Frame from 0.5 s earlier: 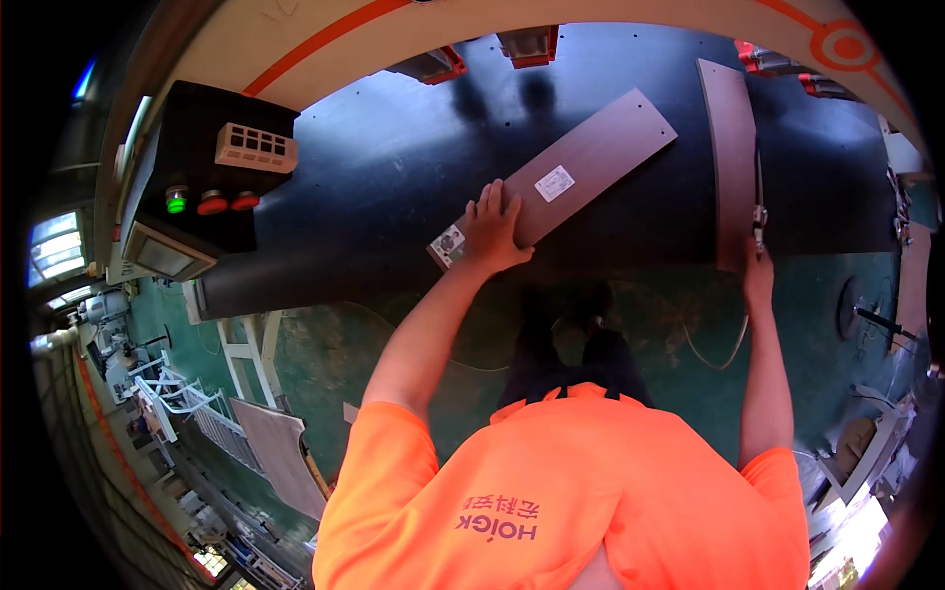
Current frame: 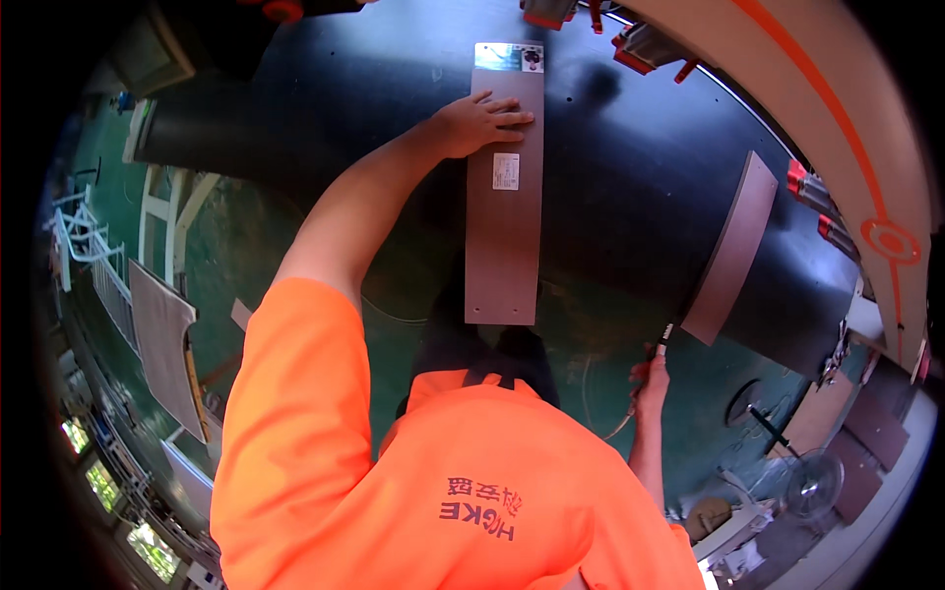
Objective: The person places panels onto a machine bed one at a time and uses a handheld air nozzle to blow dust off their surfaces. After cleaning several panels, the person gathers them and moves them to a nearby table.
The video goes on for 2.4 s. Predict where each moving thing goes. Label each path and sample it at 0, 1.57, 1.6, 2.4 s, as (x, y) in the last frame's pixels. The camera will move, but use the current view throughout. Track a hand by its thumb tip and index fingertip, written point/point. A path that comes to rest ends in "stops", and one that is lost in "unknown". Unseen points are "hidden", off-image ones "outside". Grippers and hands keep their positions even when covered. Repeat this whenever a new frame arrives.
brown panel with white label: (505, 183) (480, 168) (479, 167) (514, 99)
metal air nozzle with hose: (657, 358) (671, 261) (671, 261) (651, 264)
left hand: (480, 140)/(522, 127) (452, 256)/(434, 203) (450, 255)/(433, 203) (523, 171)/(488, 136)
right hand: (664, 355)/(650, 346) (695, 248)/(654, 247) (695, 247)/(654, 247) (674, 255)/(634, 253)

